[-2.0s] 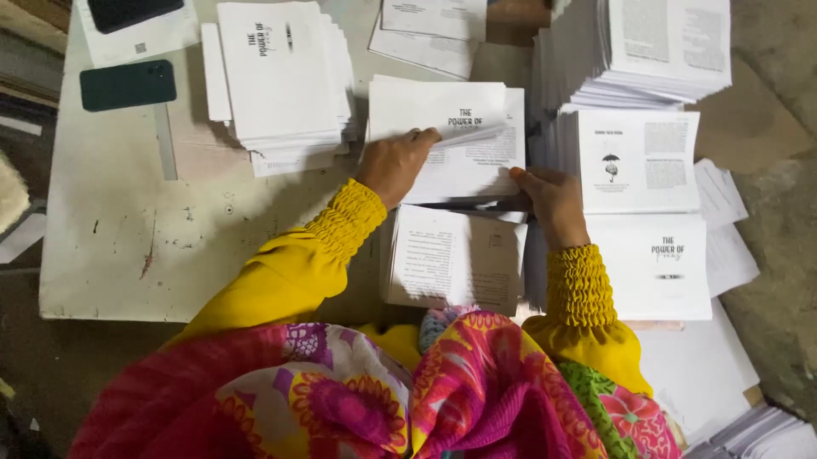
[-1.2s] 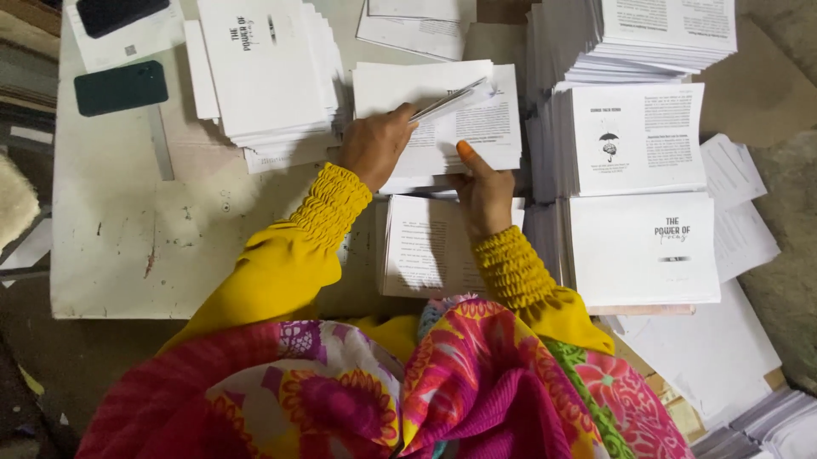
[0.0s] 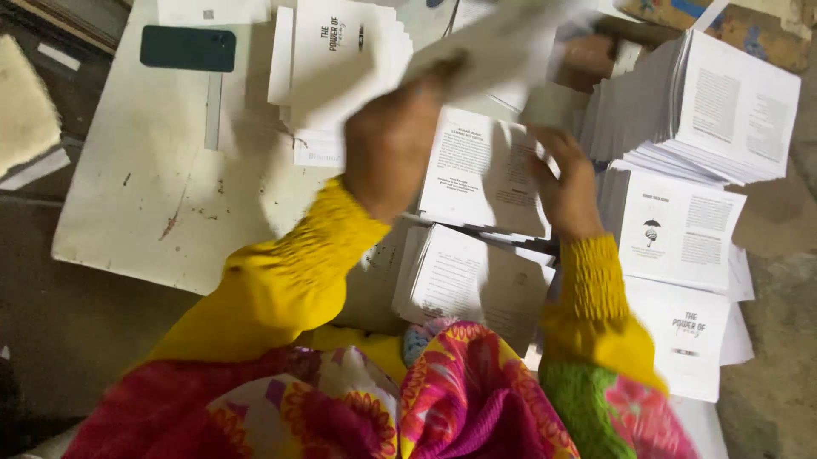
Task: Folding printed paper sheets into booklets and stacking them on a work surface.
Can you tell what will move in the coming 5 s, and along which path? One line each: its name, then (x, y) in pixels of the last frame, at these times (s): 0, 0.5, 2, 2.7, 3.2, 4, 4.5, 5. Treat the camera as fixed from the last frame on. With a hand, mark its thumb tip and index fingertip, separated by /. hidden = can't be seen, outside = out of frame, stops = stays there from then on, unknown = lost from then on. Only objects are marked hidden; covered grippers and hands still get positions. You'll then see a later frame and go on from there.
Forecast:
folded booklet with "The Power of" title page: (492, 48) (505, 157) (442, 303) (299, 290) (272, 269) (281, 243) (306, 254) (314, 262)
left hand: (425, 95)/(450, 59) (491, 198)/(501, 185) (411, 323)/(428, 314) (245, 288)/(231, 246) (240, 276)/(233, 252) (239, 241)/(237, 218) (192, 264)/(219, 255) (200, 286)/(222, 274)
right hand: (535, 161)/(525, 128) (547, 208)/(557, 195) (485, 324)/(497, 323) (295, 318)/(313, 284) (264, 282)/(303, 266) (293, 264)/(307, 240) (354, 283)/(362, 267) (356, 285)/(365, 262)

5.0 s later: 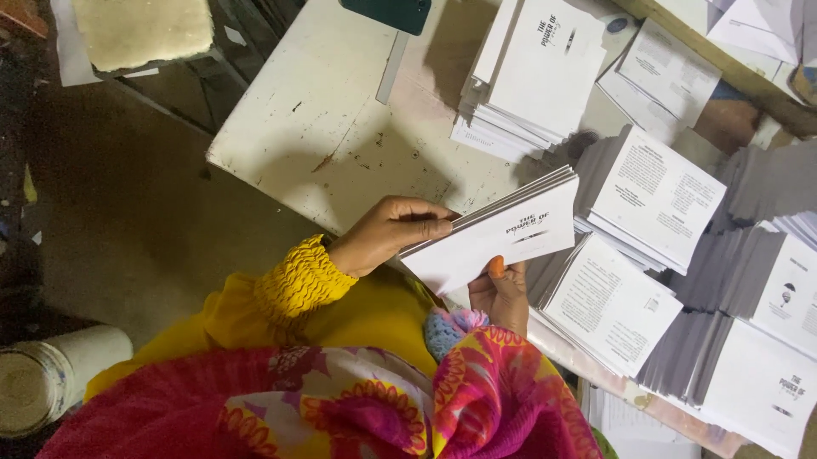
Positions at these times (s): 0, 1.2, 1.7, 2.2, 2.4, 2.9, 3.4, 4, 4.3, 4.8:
folded booklet with "The Power of" title page: (498, 237) (509, 256) (499, 249) (469, 223) (449, 205) (429, 188) (418, 192) (447, 182) (446, 179) (437, 180)
bundle of folded sheets with umbrella picture: hidden hidden hidden hidden hidden hidden (342, 140) (305, 129) stops
left hand: (448, 229)/(459, 224) (445, 233)/(457, 217) (434, 223)/(448, 206) (400, 198)/(414, 167) (386, 187)/(405, 180) (360, 187)/(377, 159) (297, 144)/(295, 113) (410, 236)/(411, 208) (402, 227)/(399, 205) (387, 202)/(382, 189)
right hand: (495, 270)/(506, 251) (491, 248)/(491, 243) (486, 243)/(490, 232) (467, 235)/(475, 216) (458, 224)/(465, 204) (451, 222)/(458, 203) (427, 194)/(447, 211) (462, 195)/(471, 202) (476, 202)/(467, 201) (448, 203)/(463, 202)

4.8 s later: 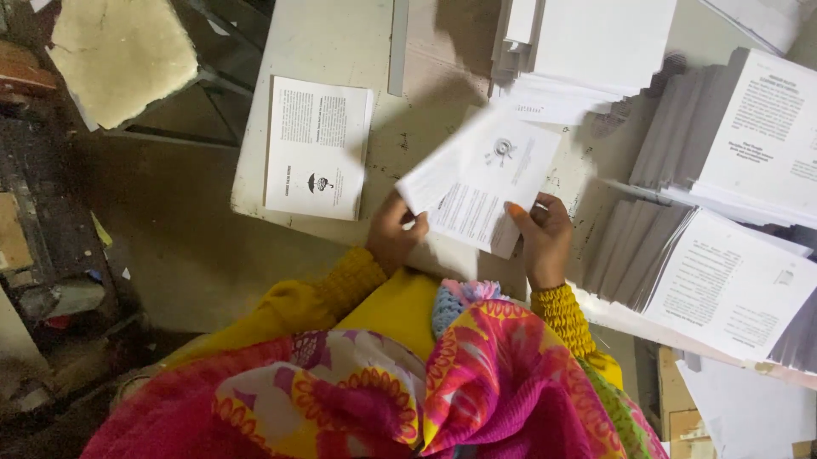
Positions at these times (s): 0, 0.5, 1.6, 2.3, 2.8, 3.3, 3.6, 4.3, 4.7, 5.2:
folded booklet with "The Power of" title page: (483, 176) (443, 172) (485, 183) (475, 173) (469, 167) (475, 171) (476, 170) (487, 176) stops
left hand: (430, 214)/(421, 199) (403, 215)/(382, 213) (452, 273)/(459, 213) (437, 206)/(449, 185) (426, 202)/(443, 179) (432, 203)/(445, 180) (438, 212)/(445, 182) (448, 220)/(455, 190) (459, 230)/(454, 193) (458, 234)/(453, 193)
right hand: (502, 205)/(519, 197) (410, 242)/(406, 216) (500, 204)/(526, 193) (499, 205)/(518, 201) (496, 202)/(517, 202) (502, 205)/(521, 206) (498, 203)/(519, 202) (493, 233)/(541, 199) (492, 237)/(538, 203) (489, 242)/(546, 200)

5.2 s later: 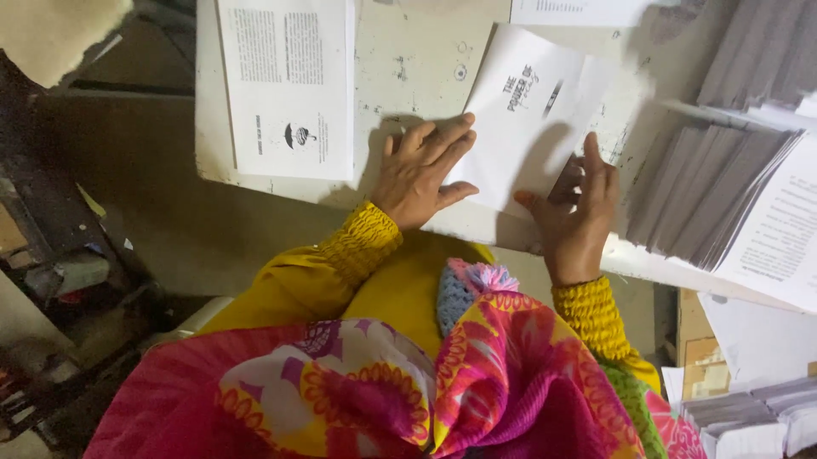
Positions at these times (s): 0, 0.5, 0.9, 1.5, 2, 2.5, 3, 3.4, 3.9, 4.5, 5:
folded booklet with "The Power of" title page: (526, 117) (516, 118) (521, 112) (497, 125) (505, 124) (502, 129) (508, 117) (492, 115) (492, 115) (507, 114) (509, 121)
flat grey metal strip: outside outside outside outside outside outside outside outside outside (464, 139) outside
left hand: (478, 189)/(469, 136) (440, 191)/(460, 131) (450, 188)/(462, 111) (468, 64)/(516, 16) (480, 118)/(513, 25) (444, 157)/(509, 32) (450, 151)/(484, 73) (459, 181)/(453, 181) (446, 188)/(457, 171) (460, 229)/(461, 172) (449, 201)/(456, 179)
right hand: (518, 197)/(597, 137) (463, 179)/(460, 140) (486, 140)/(469, 95) (503, 83)/(482, 39) (459, 185)/(455, 164) (442, 235)/(429, 208) (469, 207)/(437, 203) outside outside (453, 145)/(460, 137) (506, 10)/(518, 9)

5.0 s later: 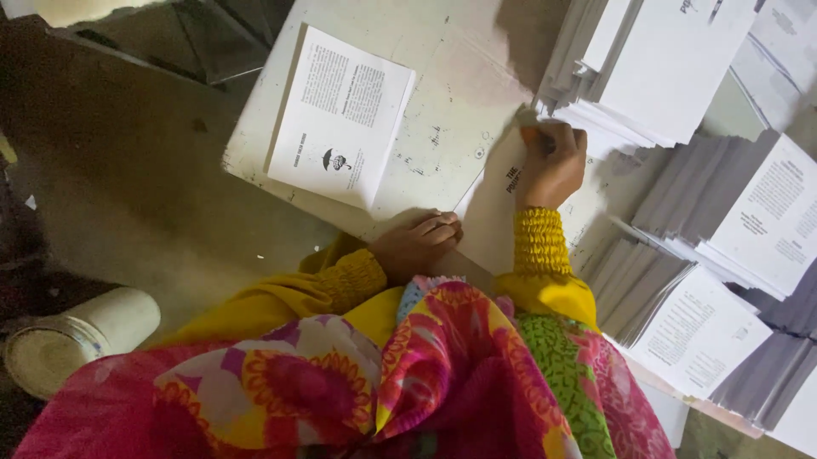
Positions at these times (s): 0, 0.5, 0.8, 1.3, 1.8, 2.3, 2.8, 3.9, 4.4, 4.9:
folded booklet with "The Power of" title page: (513, 204) (505, 203) (512, 198) (512, 210) (520, 209) (539, 231) (552, 248) (352, 115) (349, 108) (409, 107)
bundle of folded sheets with umbrella picture: (341, 117) (341, 117) (341, 117) (341, 117) (341, 117) (341, 117) (341, 117) (331, 111) (348, 112) (406, 103)
flat grey metal strip: (541, 120) (522, 207) (513, 250) (536, 257) (560, 265) stops
left hand: (449, 252)/(460, 236) (477, 178)/(499, 168) (477, 174)/(500, 162) (458, 188)/(485, 166) (471, 227)/(469, 208) (482, 257)/(484, 241) (484, 282)/(487, 265) (281, 127)/(273, 96) (305, 115)/(296, 100) (280, 74)/(325, 75)
right hand: (527, 126)/(537, 129) (495, 186)/(491, 179) (472, 231)/(473, 238) (553, 263)/(547, 261) (526, 262)/(525, 249) (559, 287)/(568, 263) (557, 293)/(560, 279) (374, 151)/(397, 142) (349, 148)/(382, 138) (411, 163)/(423, 159)

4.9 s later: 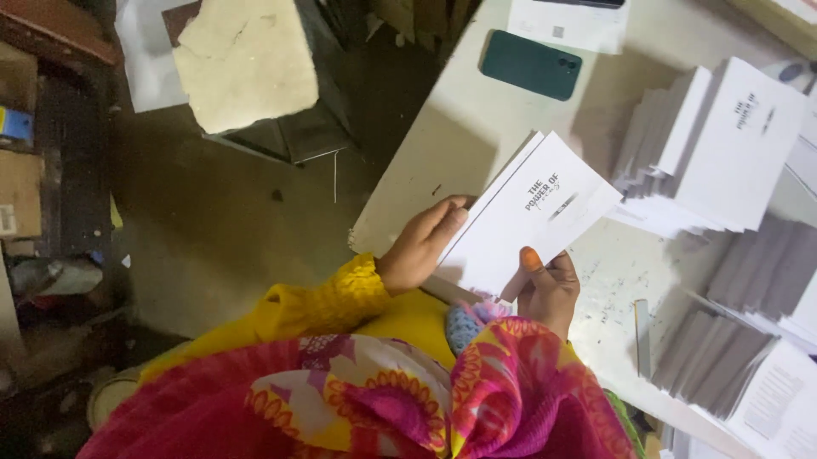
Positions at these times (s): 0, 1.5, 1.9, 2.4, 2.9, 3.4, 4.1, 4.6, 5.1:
folded booklet with "The Power of" title page: (534, 217) (618, 324) (605, 325) (581, 291) (602, 297) stops
bundle of folded sheets with umbrella picture: (521, 208) (607, 316) (599, 319) (563, 281) hidden hidden hidden hidden hidden
folded sheet printed with text: hidden hidden hidden (561, 262) (457, 219) (449, 216) (426, 203) (428, 202) (512, 232)
left hand: (463, 206)/(484, 201) (577, 356)/(593, 335) (579, 348)/(593, 326) (507, 282)/(518, 256) (442, 282)/(438, 236) (404, 254)/(425, 238) (387, 233)/(357, 222) (395, 235)/(373, 236) (463, 263)/(477, 246)
right hand: (524, 255)/(532, 250) (603, 346)/(616, 325) (585, 342)/(590, 323) (584, 325)/(594, 322) (606, 324)/(635, 314) (600, 325)/(655, 319) (421, 235)/(416, 203) (406, 294)/(393, 273) (551, 236)/(536, 214)

